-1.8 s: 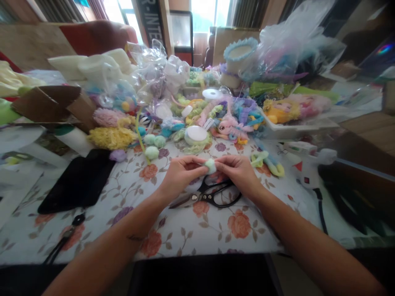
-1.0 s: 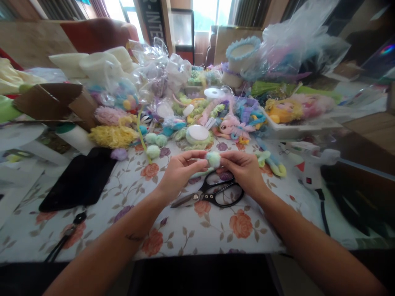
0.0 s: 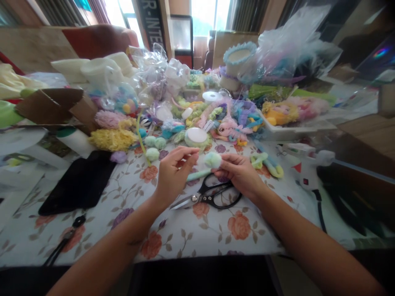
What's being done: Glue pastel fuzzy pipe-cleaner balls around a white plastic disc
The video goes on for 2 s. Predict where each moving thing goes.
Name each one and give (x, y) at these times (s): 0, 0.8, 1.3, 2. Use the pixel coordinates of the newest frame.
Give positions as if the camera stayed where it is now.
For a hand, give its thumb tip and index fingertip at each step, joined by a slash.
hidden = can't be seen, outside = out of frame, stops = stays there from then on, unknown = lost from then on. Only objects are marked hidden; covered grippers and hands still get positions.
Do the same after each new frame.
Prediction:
green and blue fuzzy ball: (213, 160) (212, 163) (213, 168) (216, 173)
left hand: (200, 156)/(201, 151) (209, 167)/(213, 156) (208, 166)/(214, 167) (213, 175)/(218, 168)
right hand: (218, 162)/(216, 160) (214, 162)/(212, 162) (214, 167)/(213, 168) (215, 170)/(213, 172)

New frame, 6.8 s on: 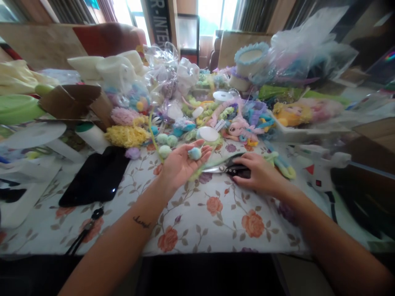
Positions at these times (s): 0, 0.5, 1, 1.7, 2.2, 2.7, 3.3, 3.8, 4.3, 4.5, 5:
green and blue fuzzy ball: (195, 154) (211, 168) (211, 164) (212, 164) (216, 161) (215, 162) (213, 163) (218, 164) (212, 166) (216, 159) (215, 162)
black-handled scissors: (230, 168) (252, 162) stops
left hand: (196, 146)/(203, 140) (212, 167)/(220, 147) (223, 171)/(225, 160) (226, 167)/(228, 156) (117, 153)/(88, 146) (118, 165)/(102, 153) (183, 166)/(182, 157) (210, 162)/(207, 168) (224, 168)/(222, 156) (204, 151)/(204, 153) (218, 163)/(218, 157)
right hand: (235, 177)/(232, 167) (219, 166)/(213, 168) (224, 165)/(219, 172) (226, 163)/(221, 166) (225, 159)/(224, 164) (223, 162)/(222, 166) (222, 163)/(220, 166) (229, 158)/(227, 162) (224, 163)/(221, 165) (227, 159)/(226, 161) (223, 165)/(222, 166)

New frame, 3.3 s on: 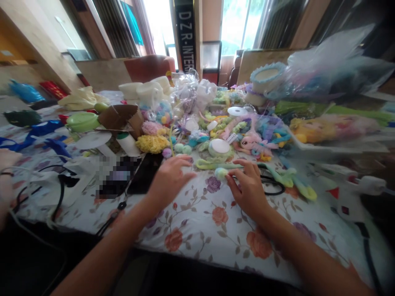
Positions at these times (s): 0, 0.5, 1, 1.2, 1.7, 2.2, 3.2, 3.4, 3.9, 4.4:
left hand: (193, 174)/(193, 166) (219, 172)/(216, 178) (230, 179)/(229, 168) (213, 162)/(213, 164) (225, 175)/(226, 168) (225, 174)/(224, 172) (224, 179)/(223, 175) (225, 179)/(223, 176) (223, 178)/(223, 173) (222, 175)/(221, 166)
right hand: (229, 175)/(228, 177) (236, 170)/(234, 174) (231, 174)/(228, 177) (234, 171)/(233, 173) (230, 177)/(228, 177) (227, 178)/(226, 181) (227, 181)/(222, 186) (225, 182)/(223, 189) (228, 179)/(223, 181) (236, 169)/(230, 169)

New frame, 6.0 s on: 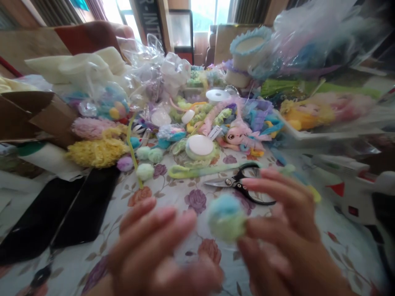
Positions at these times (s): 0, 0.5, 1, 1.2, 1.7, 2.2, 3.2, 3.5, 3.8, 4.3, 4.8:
green and blue fuzzy ball: (226, 218) (221, 210) (207, 275) (219, 233) (228, 236) (214, 191) (202, 196) (204, 195) (204, 194) (203, 198) (204, 199)
black smartphone: (88, 206) (88, 206) (88, 206) (88, 206) (88, 206) (88, 206) (88, 206) (88, 206) (88, 206) (88, 206) (79, 215)
right hand: (243, 233)/(237, 247) (240, 230)/(232, 235) (232, 246)/(226, 253) (243, 224)/(234, 229) (249, 224)/(240, 232) (230, 193)/(228, 205) (208, 208)/(204, 200) (212, 206)/(205, 208) (218, 206)/(219, 219) (228, 179)/(223, 176) (225, 187)/(217, 185)

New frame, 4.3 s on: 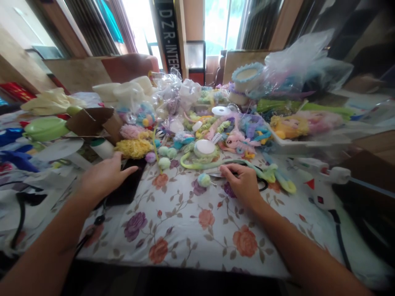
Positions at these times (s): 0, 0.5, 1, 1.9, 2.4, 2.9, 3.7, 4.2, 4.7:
black smartphone: (127, 183) (125, 184) (167, 183) (202, 171) (198, 168) (203, 171) (200, 169) (199, 169) (131, 186)
left hand: (143, 166)/(130, 160) (143, 175)/(135, 170) (172, 177)/(172, 160) (188, 161)/(198, 156) (184, 159)/(195, 157) (189, 163)/(197, 159) (187, 160)/(196, 154) (186, 160)/(194, 154) (112, 167)/(135, 167)
right hand: (222, 167)/(220, 167) (220, 172)/(215, 172) (209, 182)/(206, 163) (215, 174)/(212, 162) (204, 198)/(200, 177) (214, 169)/(198, 182) (207, 182)/(201, 176) (207, 181)/(200, 177) (208, 177)/(204, 179)

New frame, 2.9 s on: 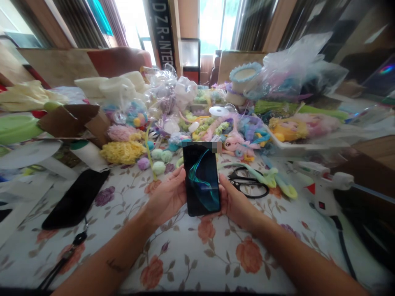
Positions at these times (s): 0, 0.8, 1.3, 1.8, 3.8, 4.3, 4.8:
black smartphone: (202, 178) (199, 176) (198, 176) (119, 197) (108, 198) stops
left hand: (186, 169)/(195, 165) (185, 166)/(193, 158) (182, 166)/(191, 158) (95, 176)/(124, 174) unknown
right hand: (214, 175)/(196, 190) (207, 191)/(200, 183) (207, 190)/(199, 184) (208, 185)/(203, 187) (224, 172)/(220, 177) (219, 177)/(215, 182) (224, 174)/(228, 172)

